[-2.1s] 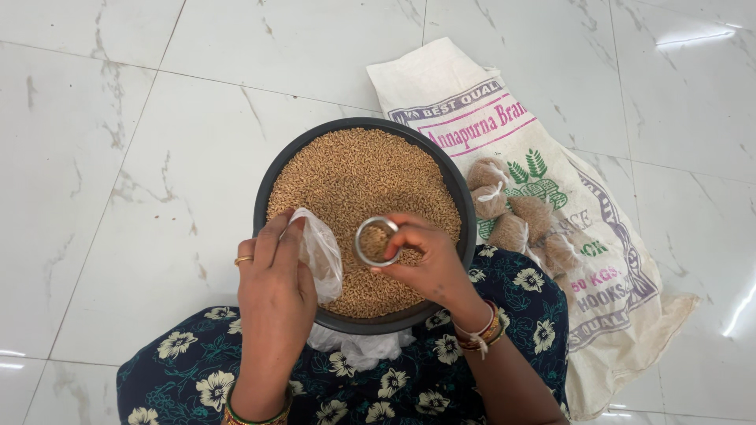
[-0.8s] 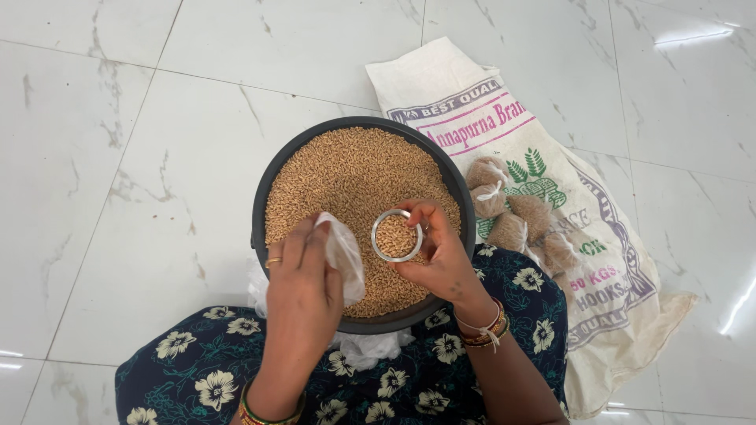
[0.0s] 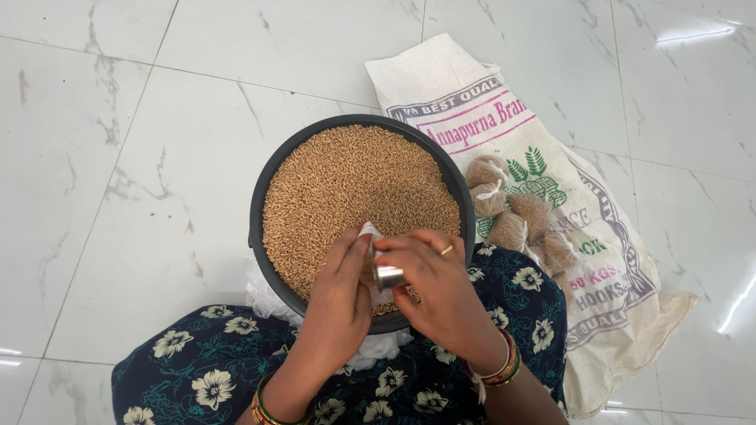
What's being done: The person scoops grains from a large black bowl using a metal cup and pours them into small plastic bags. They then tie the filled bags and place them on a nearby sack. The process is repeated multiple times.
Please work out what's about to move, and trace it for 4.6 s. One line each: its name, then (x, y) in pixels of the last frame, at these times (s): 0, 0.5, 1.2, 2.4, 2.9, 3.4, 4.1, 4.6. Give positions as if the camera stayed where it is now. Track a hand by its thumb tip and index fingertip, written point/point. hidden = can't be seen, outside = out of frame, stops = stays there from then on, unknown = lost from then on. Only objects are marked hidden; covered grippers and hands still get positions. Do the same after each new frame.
small steel cup: (387, 269) (402, 254) (396, 245) (400, 237) stops
small clear plastic bag: (371, 267) (372, 265) (343, 255) (335, 251) stops
left hand: (355, 281)/(364, 236) (346, 284)/(360, 233) (323, 276)/(328, 221) (313, 272)/(314, 218) stops
right hand: (390, 290)/(381, 264) (391, 275)/(407, 238) (385, 264)/(388, 232) (401, 254)/(419, 198) (426, 210)/(412, 202) (449, 204)/(426, 196) (460, 204)/(421, 202) (387, 279)/(397, 212)

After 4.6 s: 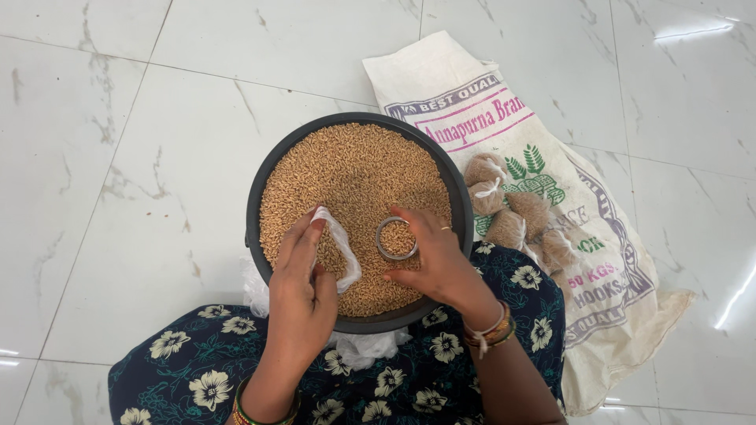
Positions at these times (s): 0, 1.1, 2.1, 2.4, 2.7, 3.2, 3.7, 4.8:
small steel cup: (398, 238) (365, 260) (394, 235) (403, 256) stops
small clear plastic bag: (335, 250) (347, 251) (348, 261) (353, 266) (363, 262) (392, 254) (371, 281) (392, 305)
left hand: (315, 270)/(318, 216) (327, 280)/(342, 232) (323, 284)/(340, 230) (326, 283)/(350, 239) (340, 293)/(365, 260) (364, 294)/(348, 277) (330, 273)/(336, 263) (365, 295)/(362, 285)
right hand: (385, 278)/(395, 211) (366, 291)/(345, 272) (392, 260)/(398, 245) (388, 265)/(365, 244) (379, 275)/(349, 250) (420, 268)/(418, 231) (415, 293)/(417, 285) (442, 298)/(431, 282)

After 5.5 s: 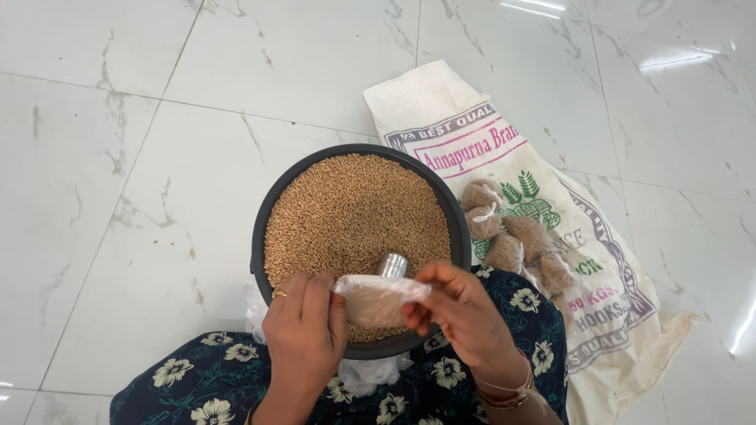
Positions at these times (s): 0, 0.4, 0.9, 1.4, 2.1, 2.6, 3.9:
small clear plastic bag: (378, 300) (396, 278) (388, 306) (385, 309) (381, 301) (383, 319) (371, 288)
left hand: (338, 292)/(333, 276) (388, 335)/(391, 319) (383, 308)/(380, 297) (377, 299)/(375, 291) (384, 310)/(377, 273) (385, 332)/(380, 313) (370, 302)/(374, 291)
right hand: (422, 290)/(413, 293) (420, 290)/(418, 291) (396, 321)/(402, 320) (387, 317)/(403, 313) (389, 310)/(393, 299) (404, 325)/(400, 332) (399, 299)/(378, 298)

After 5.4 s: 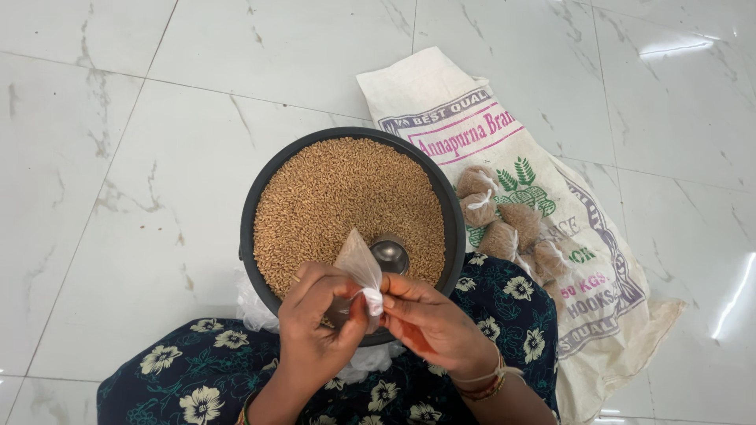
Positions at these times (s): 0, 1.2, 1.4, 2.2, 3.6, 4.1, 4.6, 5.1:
small clear plastic bag: (360, 277) (358, 262) (358, 266) (355, 266) (382, 279) (534, 214) (490, 201) (490, 201)
left hand: (364, 300)/(356, 292) (364, 294)/(364, 281) (358, 289)/(359, 284) (363, 295)/(357, 280) (363, 299)/(360, 292) (290, 257)/(288, 249) (293, 274)/(292, 265) (313, 292)/(308, 282)
right hand: (386, 295)/(358, 290) (382, 288)/(373, 291) (378, 289)/(371, 292) (380, 290)/(374, 279) (371, 317)/(363, 276) (543, 202)/(560, 200) (509, 191)/(516, 188) (364, 362)/(351, 345)

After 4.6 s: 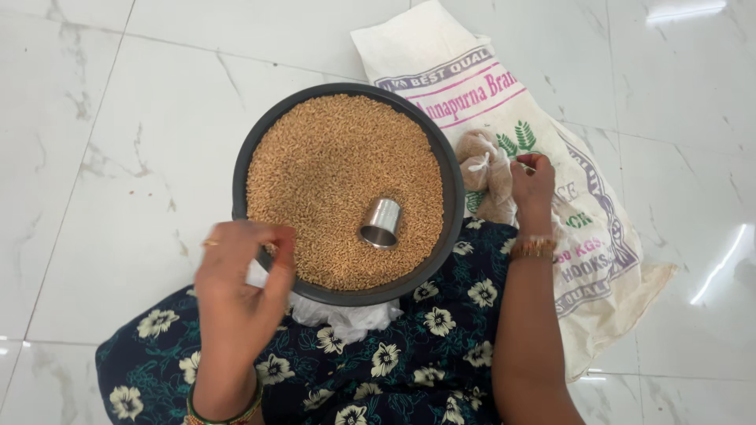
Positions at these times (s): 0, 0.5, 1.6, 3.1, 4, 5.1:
small clear plastic bag: hidden hidden (402, 302) (365, 257) (362, 210) (373, 229)
left hand: (290, 246)/(288, 236) (312, 264)/(306, 254) (397, 316)/(393, 263) (344, 268)/(307, 232) (345, 280)/(355, 277) (361, 251)/(330, 235)
right hand: (512, 161)/(519, 158) (362, 334)/(350, 317) (422, 295)/(426, 293) (382, 263)/(369, 228) (435, 204)/(479, 182) (385, 260)/(400, 275)

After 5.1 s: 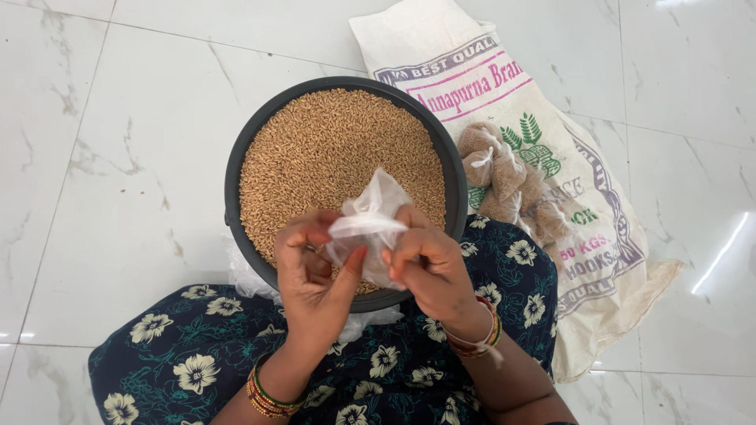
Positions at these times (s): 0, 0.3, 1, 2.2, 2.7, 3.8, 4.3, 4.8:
small steel cup: hidden hidden (381, 223) (378, 224) (385, 188) (381, 204) (386, 211) (386, 211)
small clear plastic bag: (371, 228) (378, 217) (315, 216) (291, 209) (284, 206) (295, 207) stops
left hand: (359, 250)/(327, 234) (355, 265)/(371, 264) (303, 241)/(284, 201) (277, 235)/(255, 192) (270, 231)/(248, 190) (289, 242)/(283, 190) (284, 239)/(274, 189) (281, 238)/(271, 189)
right hand: (383, 259)/(399, 275) (407, 227)/(404, 217) (416, 236)/(396, 231) (367, 238)/(369, 216) (371, 215)/(387, 209) (370, 233)/(394, 218) (420, 173)/(420, 158) (442, 175)/(407, 170)

